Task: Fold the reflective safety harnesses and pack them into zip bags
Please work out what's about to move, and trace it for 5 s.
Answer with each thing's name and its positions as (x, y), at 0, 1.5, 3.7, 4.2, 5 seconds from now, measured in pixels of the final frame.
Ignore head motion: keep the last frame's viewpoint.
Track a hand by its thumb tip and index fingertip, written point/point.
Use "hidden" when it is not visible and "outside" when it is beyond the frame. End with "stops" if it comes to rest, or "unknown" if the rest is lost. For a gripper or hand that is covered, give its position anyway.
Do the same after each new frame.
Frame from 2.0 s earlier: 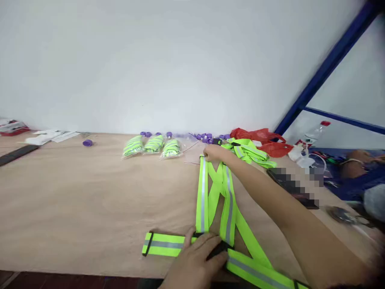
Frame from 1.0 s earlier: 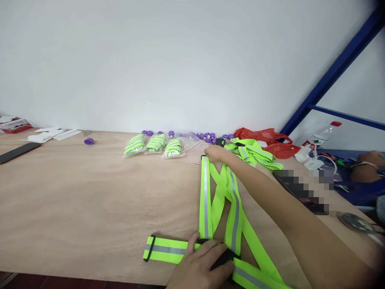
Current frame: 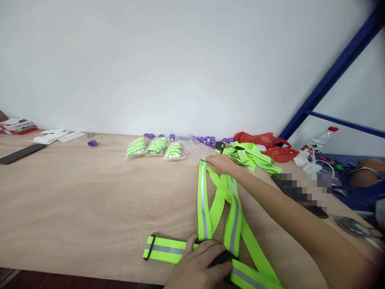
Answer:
neon yellow reflective safety harness: (219, 225) (216, 215) (217, 214) (217, 214) (213, 212)
left hand: (228, 277)/(231, 263) (218, 251)/(230, 241) (156, 247)/(165, 218) (151, 254)/(158, 218) (162, 233)/(156, 218)

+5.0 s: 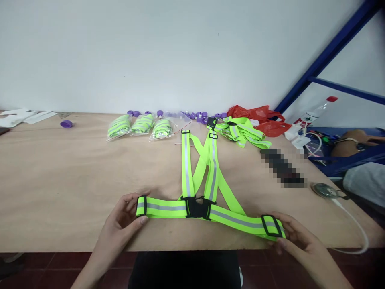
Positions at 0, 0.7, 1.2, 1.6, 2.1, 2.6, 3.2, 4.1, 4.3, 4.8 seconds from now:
neon yellow reflective safety harness: (200, 188) (204, 187) (210, 184) (211, 189) (209, 198) (205, 198) (203, 198) (205, 192) (207, 195) (208, 194)
left hand: (147, 211)/(142, 197) (139, 215)/(135, 199) (138, 187)/(142, 185) (138, 197)/(144, 191) (132, 208)/(142, 193) (131, 197)/(145, 187) (154, 195)/(163, 176) (228, 236)/(232, 213) (230, 238)/(232, 215) (226, 242)/(226, 230)
right hand: (273, 233)/(266, 214) (285, 230)/(278, 211) (308, 226)/(295, 211) (305, 228)/(292, 209) (295, 240)/(286, 217) (250, 233)/(246, 214) (225, 239)/(209, 223) (234, 239)/(224, 224) (251, 234)/(253, 214) (233, 234)/(235, 210)

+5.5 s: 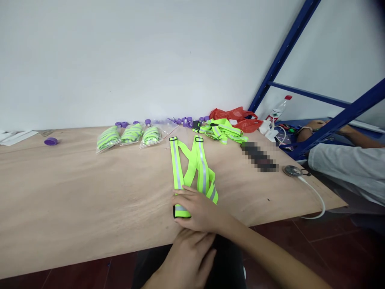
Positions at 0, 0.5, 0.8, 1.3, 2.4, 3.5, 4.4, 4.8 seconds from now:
neon yellow reflective safety harness: (192, 181) (194, 179) (194, 179) (194, 180) (191, 183) (193, 184) (196, 197) (197, 198)
left hand: (211, 250)/(220, 240) (187, 227)/(197, 212) (185, 226)/(194, 217) (187, 222)/(197, 217) (184, 222)/(198, 211) (183, 222)/(198, 211) (187, 236)/(196, 228) (186, 234)/(199, 222)
right hand: (177, 220)/(171, 208) (184, 228)/(172, 196) (185, 233)/(175, 188) (184, 235)/(174, 191) (196, 192)/(203, 169) (219, 205)/(218, 183) (218, 232)/(211, 216) (219, 229)/(211, 217)

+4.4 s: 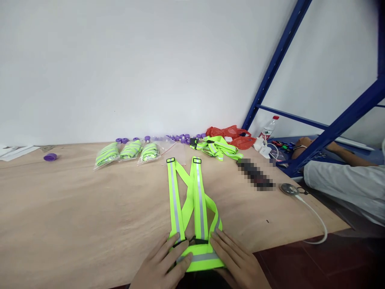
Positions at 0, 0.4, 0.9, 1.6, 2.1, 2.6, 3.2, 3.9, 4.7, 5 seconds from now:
neon yellow reflective safety harness: (192, 218) (193, 219) (193, 208) (193, 205) (192, 205) (192, 204) (191, 202) (191, 196) (190, 194) (189, 192)
left hand: (182, 265)/(192, 255) (181, 262)/(195, 247) (184, 238)/(194, 231) (183, 219)/(184, 216) (186, 236)/(189, 206) (185, 236)/(189, 208) (187, 230)/(185, 219) (186, 195)/(181, 207) (177, 195)/(183, 190) (177, 191)/(184, 191)
right hand: (216, 260)/(208, 240) (216, 256)/(208, 241) (212, 233)/(208, 236) (211, 222)/(207, 208) (210, 223)/(204, 206) (205, 243)/(198, 211) (214, 230)/(201, 216) (208, 207)/(205, 211) (204, 201)/(207, 205) (204, 196)/(207, 195)

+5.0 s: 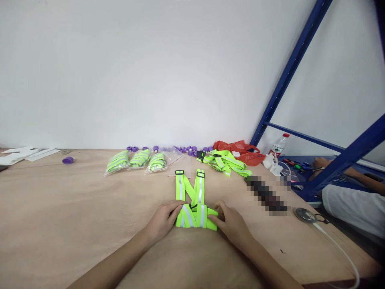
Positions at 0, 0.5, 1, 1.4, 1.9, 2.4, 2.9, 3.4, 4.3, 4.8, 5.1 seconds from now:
neon yellow reflective safety harness: (194, 207) (194, 207) (194, 205) (194, 205) (195, 209) (195, 209) (195, 206) (194, 204) (196, 198) stops
left hand: (183, 206)/(190, 206) (188, 231)/(189, 197) (188, 226)/(190, 203) (189, 226)/(189, 202) (188, 232)/(191, 204) (189, 231)/(192, 206) (190, 216)/(189, 208) (190, 214)/(189, 208) (188, 197)/(189, 195) (186, 195)/(192, 192) (187, 200)/(192, 188)
right hand: (210, 214)/(213, 213) (211, 214)/(213, 213) (215, 216)/(213, 213) (210, 222)/(209, 204) (212, 234)/(204, 211) (212, 228)/(206, 213) (213, 213)/(206, 207) (211, 212)/(204, 207) (207, 199)/(204, 195) (206, 197)/(202, 192) (209, 197)/(203, 199)

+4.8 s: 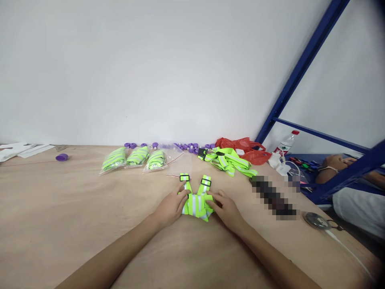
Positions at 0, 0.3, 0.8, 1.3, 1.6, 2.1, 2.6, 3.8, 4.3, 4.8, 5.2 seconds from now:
neon yellow reflective safety harness: (197, 201) (197, 201) (193, 200) (195, 196) (196, 197) (199, 203) (198, 200) (201, 199) (205, 204) (204, 201) (204, 195)
left hand: (187, 197)/(193, 193) (187, 202)/(193, 189) (185, 213)/(188, 195) (187, 202)/(189, 196) (188, 197)/(187, 197) (186, 193)/(188, 195) (185, 186)/(188, 188) (192, 189)/(191, 188) (197, 197)/(205, 192) (197, 194)/(204, 186) (174, 176)/(178, 173)
right hand: (207, 199)/(204, 193) (212, 199)/(205, 201) (209, 210)/(203, 199) (208, 201)/(206, 193) (208, 200)/(207, 192) (208, 200)/(204, 188) (206, 200)/(204, 187) (206, 199)/(204, 185) (199, 198)/(198, 185) (197, 198)/(195, 188) (204, 192)/(202, 182)

